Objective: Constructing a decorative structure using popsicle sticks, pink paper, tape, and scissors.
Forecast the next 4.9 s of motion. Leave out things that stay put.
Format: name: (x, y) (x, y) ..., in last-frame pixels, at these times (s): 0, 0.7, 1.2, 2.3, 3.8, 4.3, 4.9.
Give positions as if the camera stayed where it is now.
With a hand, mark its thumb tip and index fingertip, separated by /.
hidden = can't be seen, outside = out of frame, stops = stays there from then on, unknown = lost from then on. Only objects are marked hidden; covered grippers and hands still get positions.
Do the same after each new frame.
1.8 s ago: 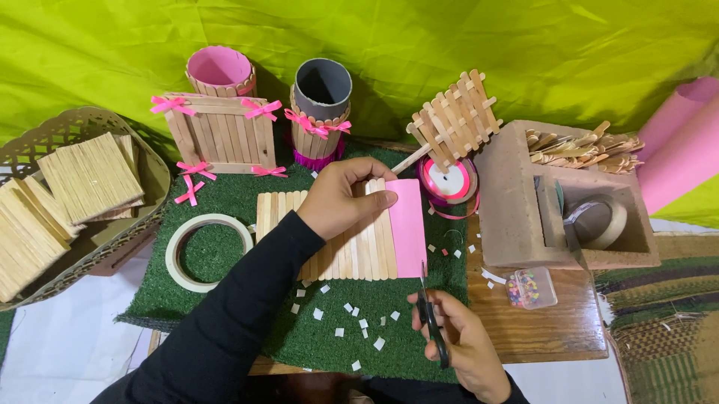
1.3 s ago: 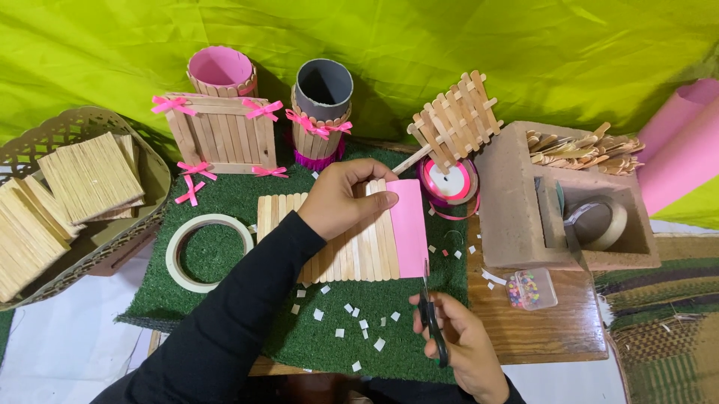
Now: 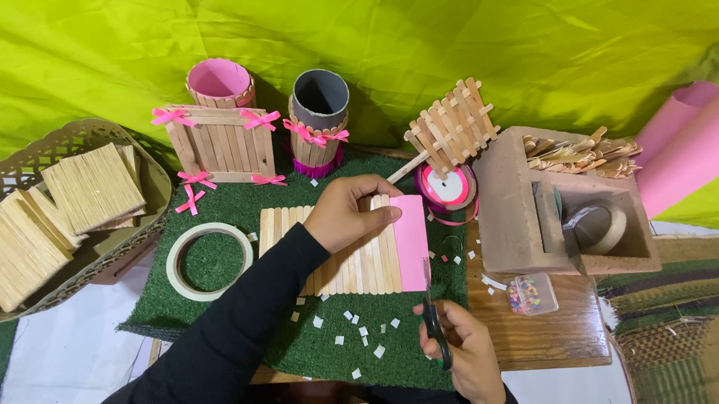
popsicle stick panel backed with pink paper: (346, 248) (348, 254) (349, 259) (349, 263) (350, 271) (351, 274) (363, 229)
black and green scissors: (433, 316) (433, 313) (433, 311) (433, 298) (435, 284) (437, 273) (433, 293)
left hand: (393, 216)/(398, 204) (398, 222)/(404, 211) (400, 229)/(407, 217) (403, 236)/(409, 224) (409, 247)/(413, 235) (409, 254)/(414, 241) (357, 177)/(367, 150)
right hand: (419, 342)/(416, 311) (419, 339)/(419, 309) (420, 338)/(420, 307) (422, 320)/(419, 300) (423, 302)/(421, 286) (430, 296)/(425, 280) (455, 319)/(452, 309)

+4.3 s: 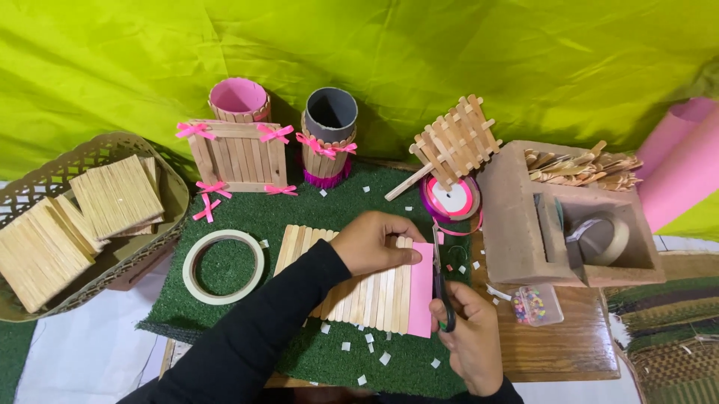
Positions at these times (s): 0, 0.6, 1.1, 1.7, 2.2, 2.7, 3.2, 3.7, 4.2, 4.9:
popsicle stick panel backed with pink paper: (356, 281) (367, 234) (312, 239) (415, 219) (419, 214) (396, 206) (384, 214) (379, 213) (372, 214) (380, 210)
black and green scissors: (440, 281) (438, 304) (439, 306) stops
left hand: (412, 261)/(418, 248) (363, 186)/(372, 161) (256, 142)/(264, 128) (371, 195)/(366, 139) (400, 209)/(377, 166) (408, 199)/(352, 139) (395, 202)/(351, 177) (379, 203)/(341, 175) (382, 201)/(343, 176) (372, 210)/(349, 174)
right hand: (433, 303)/(429, 288) (458, 327)/(455, 317) (391, 274)/(394, 229) (448, 218)/(441, 187) (438, 207)/(440, 184) (436, 207)/(429, 180) (415, 212)/(407, 190) (409, 214)/(405, 187) (396, 219)/(394, 196) (391, 226)/(394, 199)

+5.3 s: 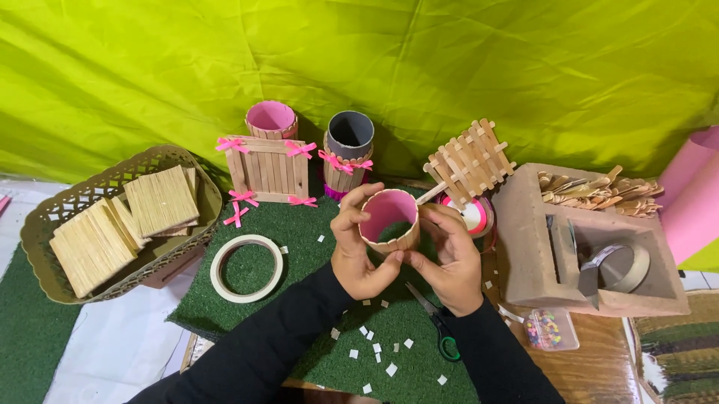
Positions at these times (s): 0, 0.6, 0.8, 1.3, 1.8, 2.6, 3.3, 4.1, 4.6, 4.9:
popsicle stick panel backed with pink paper: (390, 222) (392, 231) (392, 236) (401, 246) (420, 240) (404, 250) (394, 257) stops
white tape roll: (246, 268) (246, 268) (246, 268) (246, 268) (260, 258) (401, 331) (431, 332) (359, 312) (359, 211) (362, 212)
left hand: (401, 251)/(368, 223) (381, 230)/(360, 182) (369, 231)/(354, 188) (382, 234)/(377, 207) (402, 223)/(392, 220) (365, 241)/(361, 233) (420, 348)/(430, 332) (393, 363)/(385, 336) (385, 230)/(375, 226) (384, 230)/(373, 236)
right hand: (401, 253)/(425, 208) (431, 247)/(440, 195) (442, 248)/(443, 196) (438, 236)/(436, 217) (287, 236)/(283, 240) (428, 323)/(438, 298) (443, 350)/(450, 330) (411, 328)/(416, 325) (405, 213)/(408, 213) (447, 218)/(472, 187)

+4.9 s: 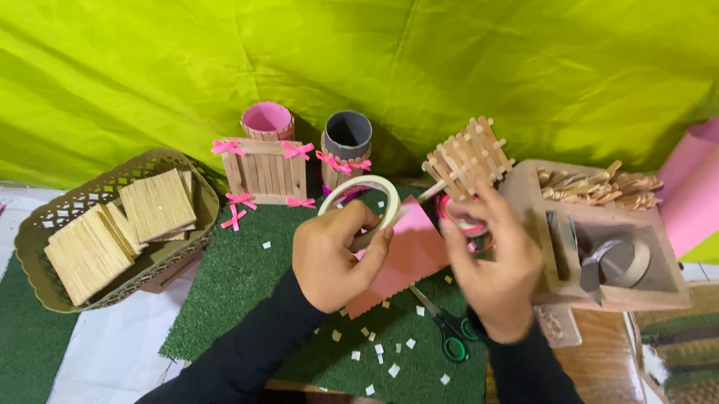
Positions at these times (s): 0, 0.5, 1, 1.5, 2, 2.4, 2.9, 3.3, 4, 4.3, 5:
black and green scissors: (446, 323) (439, 326) (511, 351) (420, 273) (420, 275) (429, 272) (435, 275) (436, 272) (425, 272) (426, 273) (446, 276)
white tape roll: (359, 212) (360, 214) (351, 213) (365, 225) (368, 228) (386, 229) (387, 232) (387, 232) (395, 238) (396, 239) (274, 226)
left hand: (382, 231)/(372, 237) (366, 237)/(366, 222) (357, 239)/(358, 222) (367, 258)/(368, 242) (373, 263)/(373, 245) (374, 255)/(385, 232) (380, 258)/(392, 241) (378, 253)/(390, 236) (385, 261)/(392, 243) (385, 261)/(392, 242) (309, 263)/(314, 222)
right hand: (447, 217)/(472, 185) (454, 352)/(453, 313) (508, 383)/(502, 329) (416, 316)/(427, 250) (414, 312)/(427, 255) (423, 310)/(437, 249) (428, 321)/(439, 255) (428, 321)/(440, 253) (418, 314)/(433, 256) (418, 313)/(427, 259) (439, 308)/(451, 266)

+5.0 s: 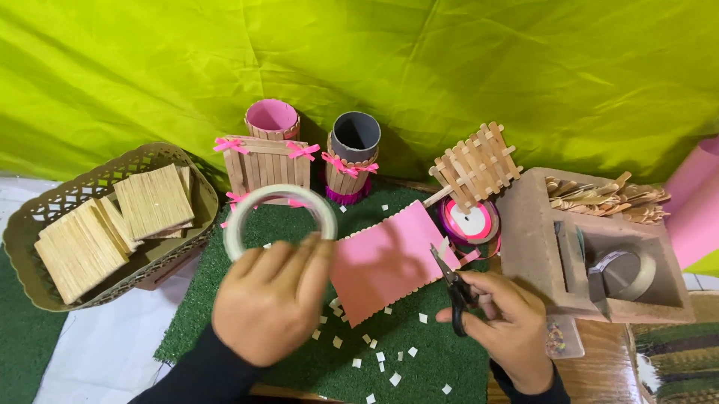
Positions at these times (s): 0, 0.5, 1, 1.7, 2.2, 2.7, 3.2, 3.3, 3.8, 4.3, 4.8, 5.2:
popsicle stick panel backed with pink paper: (389, 260) (389, 260) (389, 260) (389, 260) (389, 260) (389, 260) (389, 260) (389, 260) (387, 259) (404, 267) stops
black and green scissors: (454, 286) (426, 287) (436, 294) (429, 306) (451, 340) (444, 345) stops
white tape roll: (280, 229) (276, 265) (274, 274) stops
small white piece of tape: (443, 247) (398, 260) (406, 270) (395, 252) (393, 229) (403, 242) (404, 261) (409, 262) (424, 228) (415, 227) (411, 249) (403, 257)
left hand: (317, 271)/(324, 229) (332, 275)/(327, 262) (397, 271)/(395, 270) (389, 257)/(392, 255) (367, 245)/(386, 237) (376, 257)/(396, 247) (372, 272)/(397, 261) (360, 264)/(382, 234) (333, 266)/(336, 258) (390, 267)/(378, 235) (395, 272)/(389, 246) (396, 272)/(396, 242)
right hand: (445, 318)/(460, 276) (429, 306)/(436, 270) (439, 312)/(438, 266) (436, 334)/(452, 296) (483, 356)/(463, 333) (450, 294)/(450, 291) (412, 269)/(414, 263) (414, 268)/(416, 266) (416, 270)/(430, 229) (407, 269)/(424, 229) (410, 260)/(414, 251) (405, 256)/(411, 259)

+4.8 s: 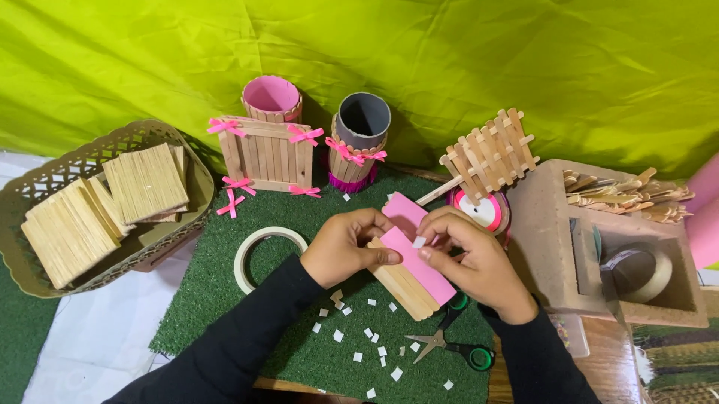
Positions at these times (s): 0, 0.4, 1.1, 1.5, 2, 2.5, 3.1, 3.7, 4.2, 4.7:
black and green scissors: (448, 341) (448, 341) (448, 341) (448, 341) (448, 341) (448, 341) (448, 341) (448, 341) (455, 334) (491, 345)
white tape roll: (272, 261) (272, 261) (272, 261) (272, 261) (272, 261) (272, 261) (272, 261) (282, 258) (279, 218) (334, 192)
small white piece of tape: (419, 241) (409, 249) (400, 248) (399, 249) (400, 250) (398, 251) (389, 248) hidden hidden hidden
left hand: (400, 264)/(394, 235) (401, 264)/(402, 232) (405, 271)/(394, 205) (405, 273)/(395, 205) (406, 272)/(397, 205) (407, 276)/(400, 206) (394, 271)/(393, 208) (313, 309)/(296, 255) (267, 250)/(276, 211) (326, 210)/(332, 167)
right hand: (417, 254)/(422, 243) (412, 248)/(419, 252) (403, 248)/(411, 249) (403, 250)/(411, 250) (403, 251)/(410, 251) (403, 260)/(427, 245) (395, 258)/(399, 217) (489, 371)/(466, 319) (500, 348)/(459, 317) (529, 356)/(501, 334)

